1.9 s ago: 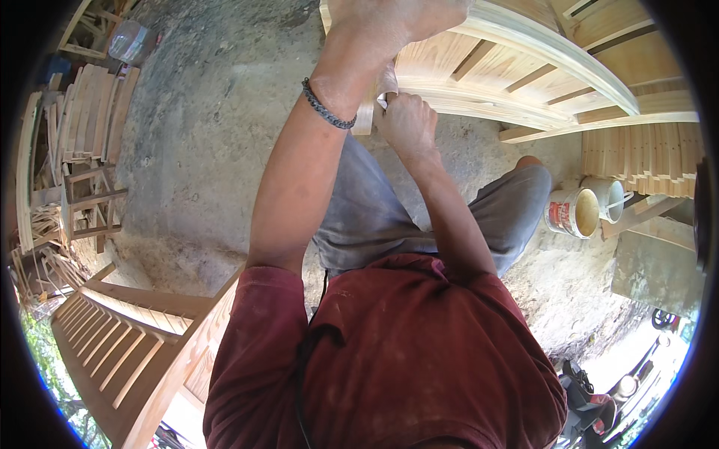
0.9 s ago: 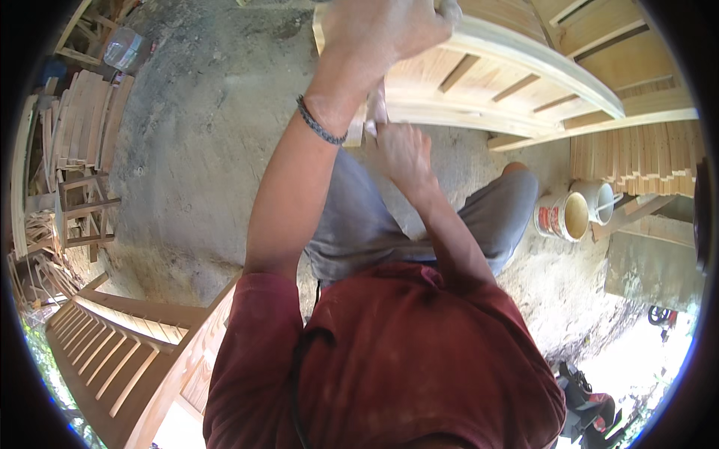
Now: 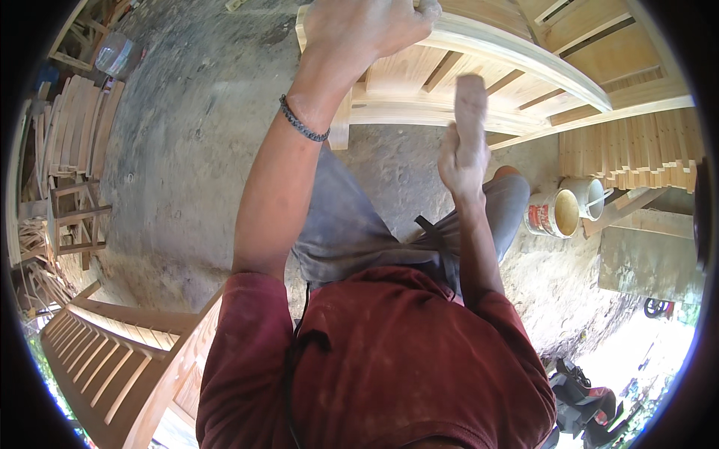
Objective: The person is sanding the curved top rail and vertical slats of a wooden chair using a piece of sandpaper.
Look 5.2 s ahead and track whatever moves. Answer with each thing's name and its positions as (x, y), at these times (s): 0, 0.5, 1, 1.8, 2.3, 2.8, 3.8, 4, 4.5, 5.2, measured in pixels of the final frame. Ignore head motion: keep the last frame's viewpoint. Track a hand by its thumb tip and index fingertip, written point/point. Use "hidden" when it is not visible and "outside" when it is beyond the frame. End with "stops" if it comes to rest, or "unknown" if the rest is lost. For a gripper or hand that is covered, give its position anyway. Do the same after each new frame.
folded piece of sandpaper: (470, 107) (431, 96) (427, 102) (443, 102) (447, 91) (453, 88) (429, 103) (430, 93) (430, 86) (433, 115)
right hand: (456, 127)/(468, 84) (423, 113)/(438, 74) (424, 112)/(436, 78) (436, 127)/(445, 78) (437, 101)/(442, 66) (438, 97)/(446, 67) (416, 112)/(433, 91) (415, 102)/(434, 80) (414, 100)/(435, 81) (417, 110)/(437, 91)

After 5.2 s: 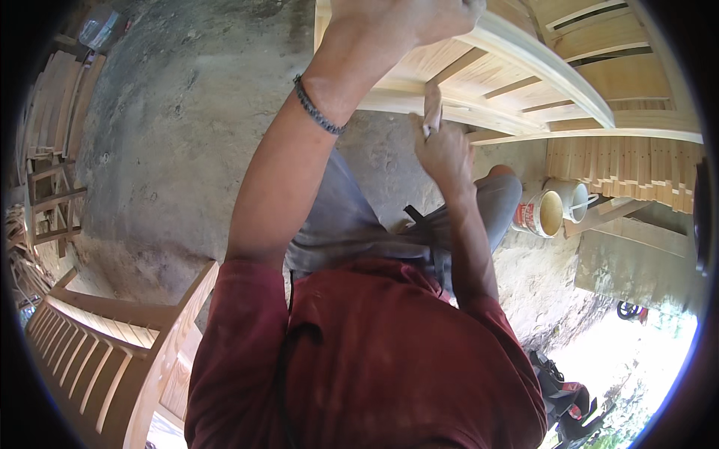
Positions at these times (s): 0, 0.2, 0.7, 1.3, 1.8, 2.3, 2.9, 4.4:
folded piece of sandpaper: (433, 107) (431, 104) (425, 78) (419, 86) (421, 78) (428, 97) (430, 95) (425, 87)

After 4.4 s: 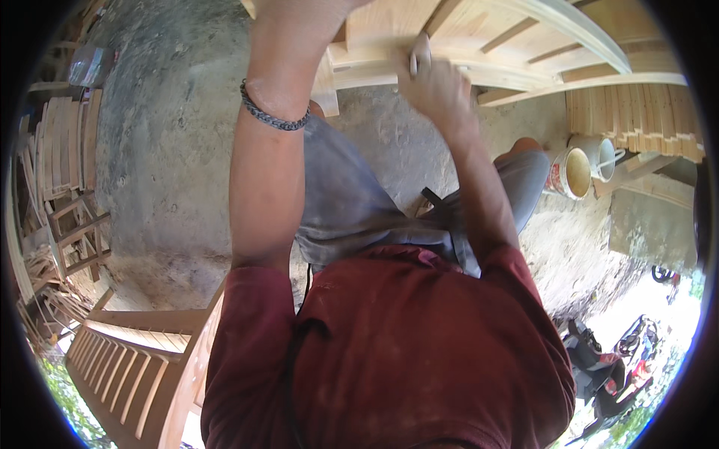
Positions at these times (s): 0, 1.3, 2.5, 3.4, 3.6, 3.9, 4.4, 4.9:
folded piece of sandpaper: (419, 53) (508, 64) (483, 74) (488, 73) (487, 69) (491, 77) (485, 55) (488, 52)
right hand: (398, 65)/(426, 39) (496, 72)/(503, 47) (468, 64)/(484, 47) (466, 71)/(484, 56) (470, 63)/(484, 47) (474, 78)/(481, 51) (474, 73)/(483, 50) (474, 70)/(485, 48)

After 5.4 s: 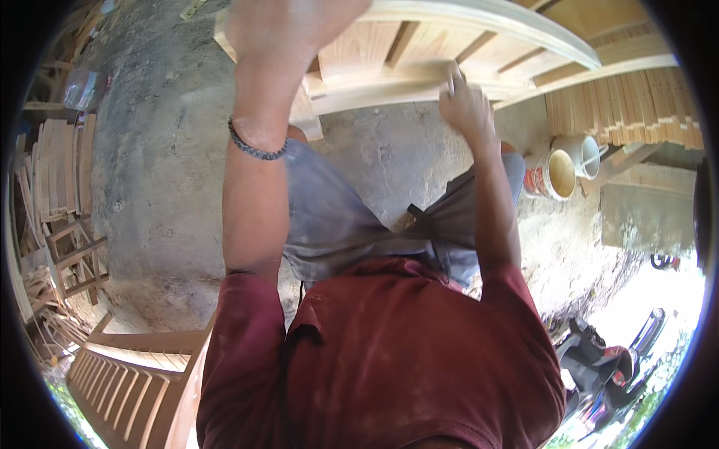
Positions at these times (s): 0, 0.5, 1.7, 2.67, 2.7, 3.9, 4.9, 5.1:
folded piece of sandpaper: (454, 77) (454, 87) (453, 82) (453, 84) (454, 83) (479, 84) (458, 83) (455, 86)
right hand: (446, 89)/(451, 64) (447, 100)/(450, 71) (446, 92)/(452, 64) (451, 105)/(446, 74) (451, 103)/(446, 73) (465, 91)/(475, 63) (447, 94)/(453, 73) (451, 100)/(451, 78)

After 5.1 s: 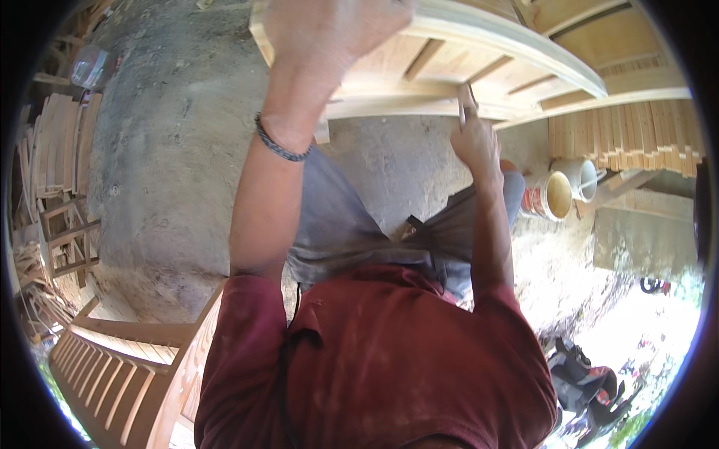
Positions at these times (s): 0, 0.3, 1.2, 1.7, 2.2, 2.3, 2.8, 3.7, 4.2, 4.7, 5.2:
folded piece of sandpaper: (466, 102) (468, 105) (465, 105) (471, 88) (468, 99) (470, 87) (469, 97) (464, 87) (464, 88) (454, 141) (445, 145)
left hand: outside outside outside outside outside outside outside outside outside (419, 122)/(454, 91) (364, 106)/(409, 79)
right hand: (461, 115)/(463, 94) (458, 113)/(464, 86) (457, 116)/(466, 84) (459, 106)/(468, 75) (457, 109)/(465, 96) (458, 106)/(467, 86) (459, 114)/(466, 80) (457, 108)/(463, 87) (458, 108)/(465, 81) (446, 160)/(447, 149) (442, 158)/(445, 132)

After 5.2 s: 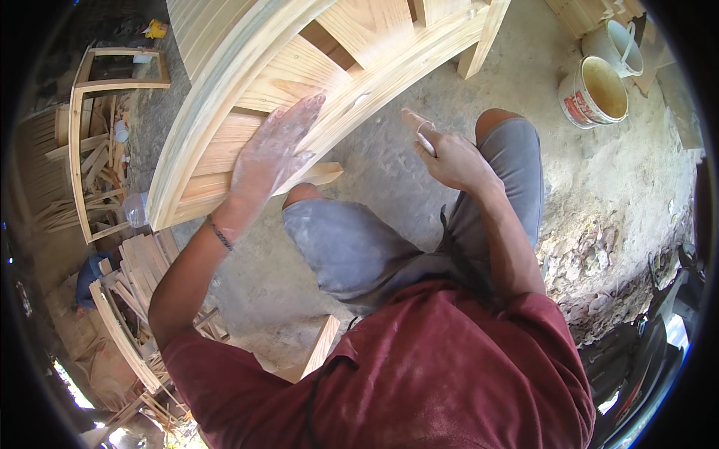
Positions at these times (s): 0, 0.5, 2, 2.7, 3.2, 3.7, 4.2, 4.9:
folded piece of sandpaper: (418, 128) (396, 126) (447, 126) (423, 39) (425, 32) (426, 31) (491, 11) (487, 17)
left hand: (310, 153)/(320, 105) (348, 114)/(363, 69) (400, 104)/(402, 84) (253, 96)/(223, 55) (254, 95)/(225, 61) (259, 90)/(228, 56) (258, 91)/(227, 60) (264, 85)/(227, 58)
right hand: (421, 145)/(410, 113) (395, 141)/(392, 121) (448, 137)/(442, 123) (445, 66)/(428, 44) (443, 57)/(425, 39) (446, 53)/(422, 29) (495, 28)/(494, 22) (493, 33)/(485, 18)

